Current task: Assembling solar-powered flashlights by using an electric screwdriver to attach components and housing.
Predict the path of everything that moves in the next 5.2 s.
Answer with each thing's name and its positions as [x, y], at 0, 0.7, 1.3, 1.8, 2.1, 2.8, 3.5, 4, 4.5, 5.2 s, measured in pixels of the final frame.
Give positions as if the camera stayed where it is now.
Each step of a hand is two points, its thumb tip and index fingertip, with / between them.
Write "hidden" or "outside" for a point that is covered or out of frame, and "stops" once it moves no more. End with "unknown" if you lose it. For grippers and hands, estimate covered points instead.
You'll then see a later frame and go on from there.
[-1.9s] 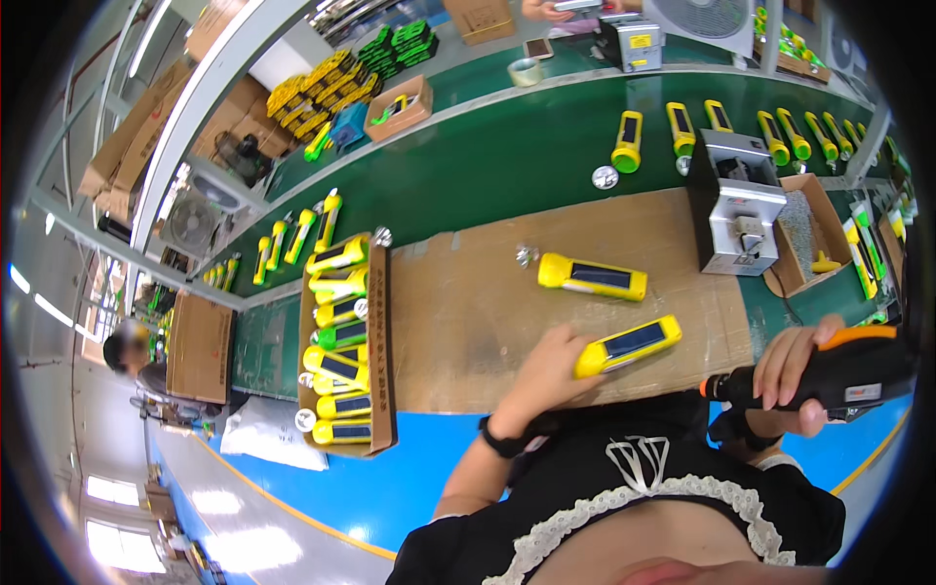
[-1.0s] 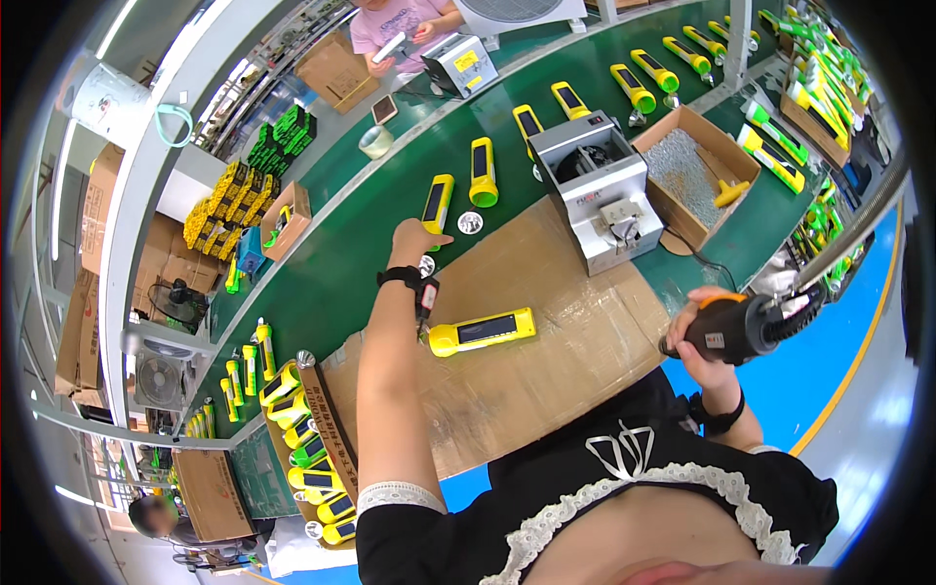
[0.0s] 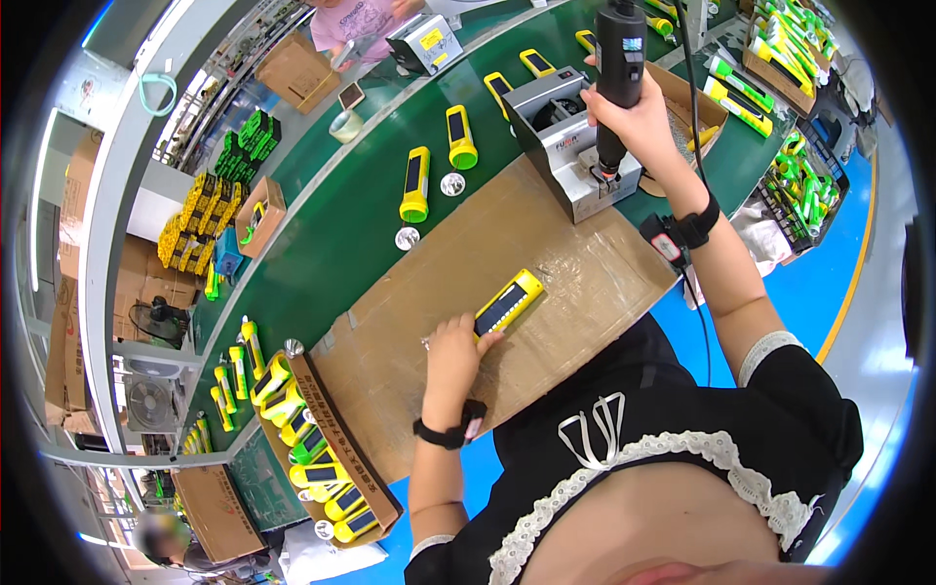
black electric screwdriver: [619, 66] [661, 90] [696, 219] [678, 263] [665, 261] [637, 261] [665, 86] [638, 101] [641, 217] [602, 207]
yellow solar flashlight: [500, 309] [545, 342] stops
left hand: [501, 335]/[473, 327] [544, 368]/[526, 339] [545, 361]/[524, 334] [544, 362]/[523, 335] [544, 361]/[523, 335] [546, 359]/[524, 334] [586, 318]/[565, 291] [589, 316]/[568, 294] [594, 320]/[570, 295] [591, 313]/[567, 292]
right hand: [580, 98]/[590, 69] [616, 101]/[626, 68] [645, 237]/[643, 179] [629, 285]/[634, 222] [616, 282]/[618, 228] [586, 299]/[584, 259] [627, 88]/[634, 56] [602, 116]/[598, 89] [589, 253]/[588, 199] [563, 251]/[558, 216]

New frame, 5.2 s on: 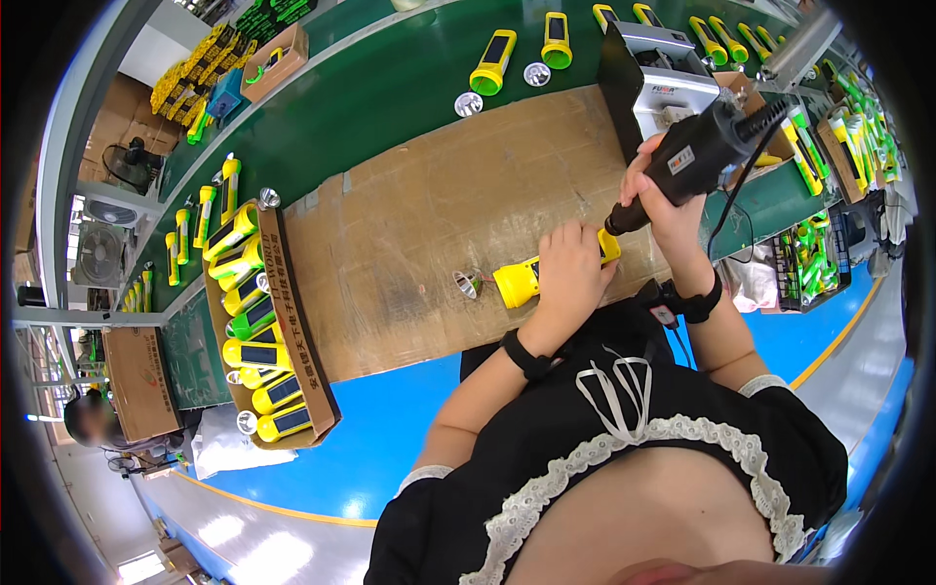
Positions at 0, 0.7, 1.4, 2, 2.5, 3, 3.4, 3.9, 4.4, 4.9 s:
black electric screwdriver: [690, 158] [790, 120] [747, 189] [665, 238] [646, 227] [815, 158] [768, 89] [762, 156] [678, 185] [625, 186]
yellow solar flashlight: [556, 266] [554, 265] [563, 257] [561, 252] [561, 254] [570, 244] [566, 246] [575, 247] [562, 257] [563, 259]
left hand: [611, 261]/[597, 230] [611, 257]/[599, 227] [541, 286]/[523, 258] [557, 277]/[540, 243] [556, 281]/[541, 247] [553, 277]/[534, 245] [550, 287]/[532, 247] [554, 286]/[536, 248] stops
right hand: [633, 181]/[642, 146] [760, 99]/[773, 69] [706, 192]/[712, 138] [596, 257]/[612, 190] [567, 258]/[579, 205] [778, 139]/[785, 90] [727, 75]/[743, 52] [708, 160]/[712, 109] [612, 207]/[616, 140] [549, 228]/[552, 181]

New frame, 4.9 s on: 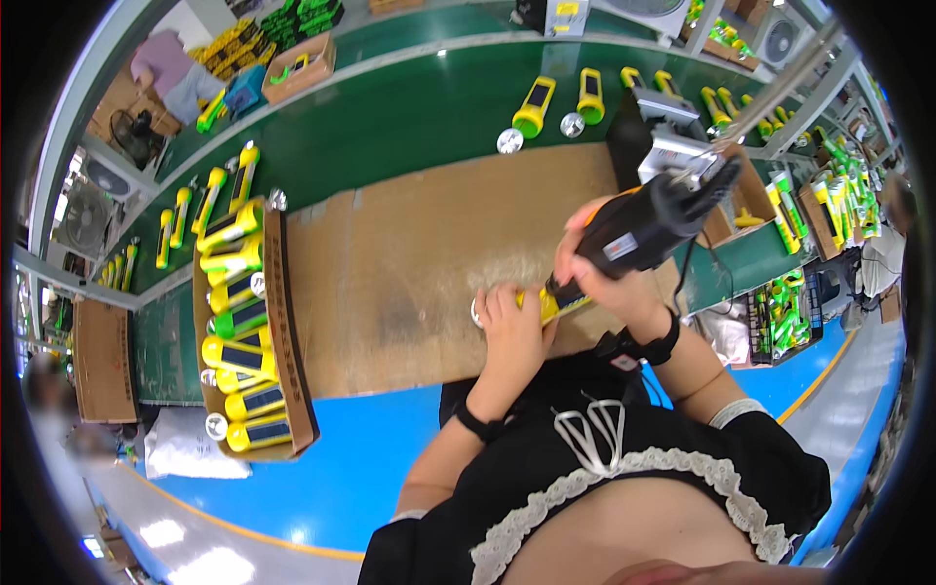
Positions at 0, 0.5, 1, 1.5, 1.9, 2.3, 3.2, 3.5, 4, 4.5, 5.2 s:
black electric screwdriver: [636, 231] [613, 218] [768, 263] [753, 282] [768, 286] [761, 289] [748, 293] [732, 302] [729, 279] [770, 175] [753, 150]
yellow solar flashlight: [557, 300] [552, 297] [529, 268] [458, 133] [483, 110] stops
yellow solar flashlight: [244, 177] [244, 177] [244, 177] [244, 177] [244, 177] [244, 177] [371, 61] [499, 247] [484, 266] [524, 267] [560, 300]
yellow solar flashlight: [208, 200] [208, 200] [208, 200] [208, 200] [208, 200] [193, 234] [314, 61] [461, 232] [450, 284] stops
left hand: [551, 317]/[537, 286] [546, 316]/[532, 285] [520, 316]/[493, 295] [459, 164]/[424, 150] [376, 112]/[348, 108] [251, 196]/[223, 193] [372, 102]/[345, 87] [495, 277]/[460, 243] [459, 297]/[453, 259] [524, 332]/[520, 291] [582, 317]/[579, 281]
right hand: [565, 263]/[572, 221] [555, 257]/[553, 212] [737, 277]/[741, 217] [707, 290]/[722, 242] [730, 280]/[751, 246] [704, 176]/[719, 166] [727, 278]/[748, 255] [692, 302]/[723, 278] [695, 276]/[721, 249] [738, 166]/[754, 149] [726, 156]/[731, 138]

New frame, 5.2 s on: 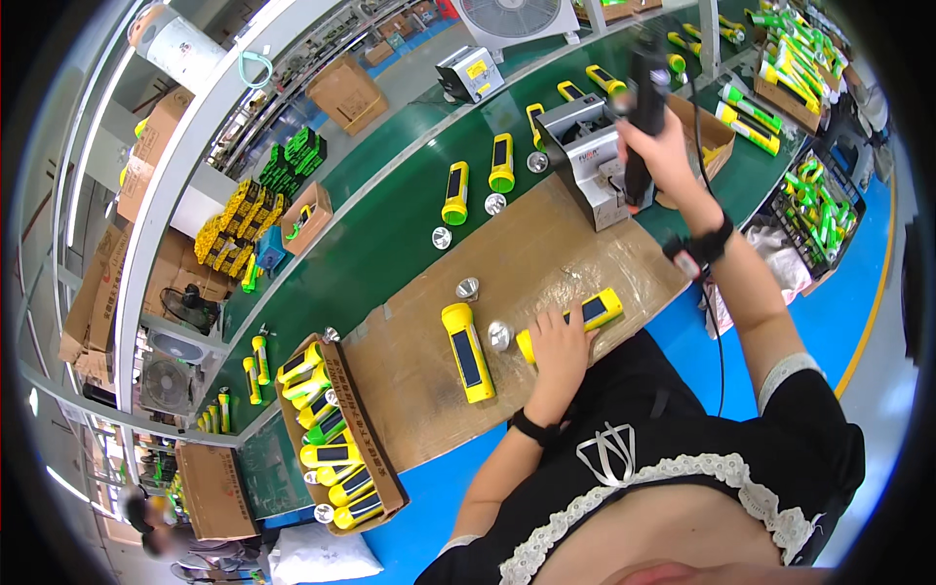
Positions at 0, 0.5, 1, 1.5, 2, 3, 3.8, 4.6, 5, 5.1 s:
black electric screwdriver: [645, 102] [698, 239] [680, 235] [657, 222] [704, 118] [672, 204] [640, 193] [634, 199] [681, 120] [670, 106]
left hand: [595, 331]/[577, 302] [595, 326]/[572, 301] [600, 328]/[575, 302] [600, 325]/[575, 301] [602, 320]/[584, 297] [623, 313]/[605, 291] stops
right hand: [622, 128]/[623, 106] [651, 253]/[661, 204] [638, 251]/[646, 207] [617, 256]/[619, 221] [660, 127]/[664, 87] [632, 227]/[634, 182] [606, 231]/[603, 194] [602, 242]/[595, 211] [644, 128]/[647, 96] [636, 111]/[640, 83]

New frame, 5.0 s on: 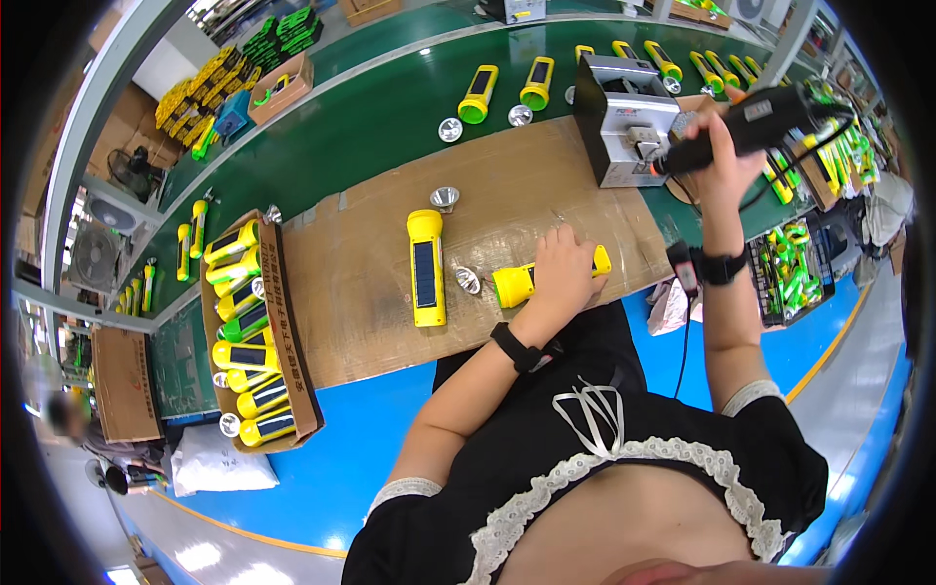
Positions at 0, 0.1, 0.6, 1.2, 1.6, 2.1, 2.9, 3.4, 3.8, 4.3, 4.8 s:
black electric screwdriver: [743, 126] [734, 108] [687, 92] [723, 102] [684, 121] [733, 115] [725, 144] [686, 81] [716, 168] [661, 226] [637, 221]
yellow solar flashlight: [551, 275] [550, 275] [552, 275] [557, 270] [558, 256] [559, 258] [560, 257] [561, 257] [562, 256] [559, 257] [551, 261]
left hand: [601, 278]/[592, 249] [601, 276]/[593, 246] [591, 277]/[586, 239] [539, 295]/[525, 262] [545, 279]/[531, 249] stops
right hand: [707, 114]/[718, 88] [701, 95]/[713, 74] [661, 97]/[662, 75] [692, 92]/[703, 72] [659, 114]/[659, 91] [699, 96]/[717, 79] [690, 130]/[701, 106] [660, 70]/[664, 50] [678, 165]/[675, 112] [610, 231]/[627, 170] [585, 229]/[604, 179]

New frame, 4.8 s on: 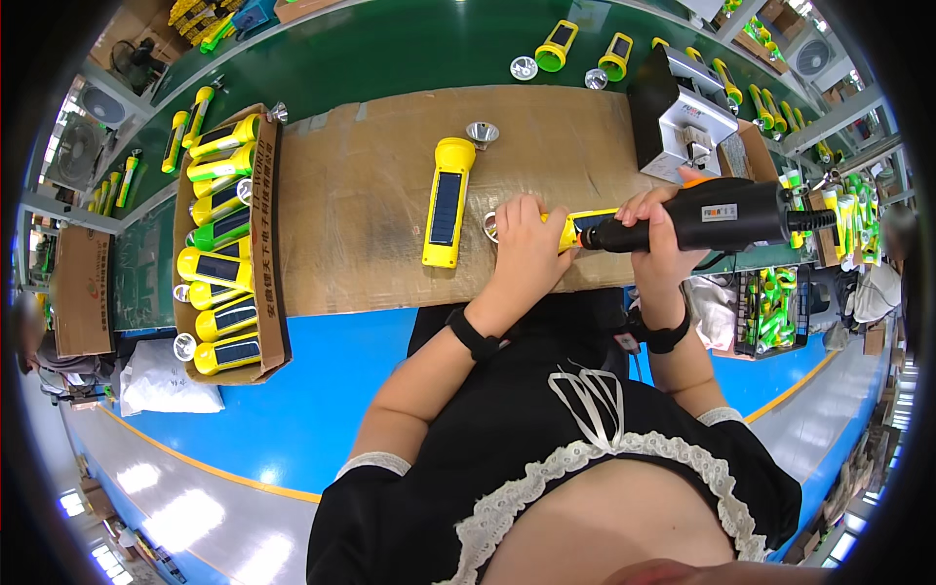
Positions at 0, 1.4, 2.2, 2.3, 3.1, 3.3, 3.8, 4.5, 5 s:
black electric screwdriver: [702, 218] [787, 143] [714, 160] [707, 157] [669, 144] [655, 136] [658, 145] [785, 240] [763, 262]
yellow solar flashlight: [581, 230] [586, 229] [583, 231] [581, 230] [579, 231] [580, 227] [579, 229] [557, 198] [503, 60]
left hand: [572, 250]/[567, 214] [552, 258]/[553, 213] [572, 251]/[558, 213] [573, 251]/[559, 213] [575, 249]/[558, 211] [575, 248]/[557, 208] [559, 249]/[556, 208] [540, 237]/[518, 208] [508, 81]/[472, 71]
right hand: [650, 208]/[680, 167] [769, 119]/[786, 111] [662, 166]/[676, 123] [652, 166]/[665, 121] [615, 160]/[626, 118] [597, 163]/[602, 122] [604, 165]/[610, 115] [752, 246]/[761, 193] [721, 264]/[739, 226]

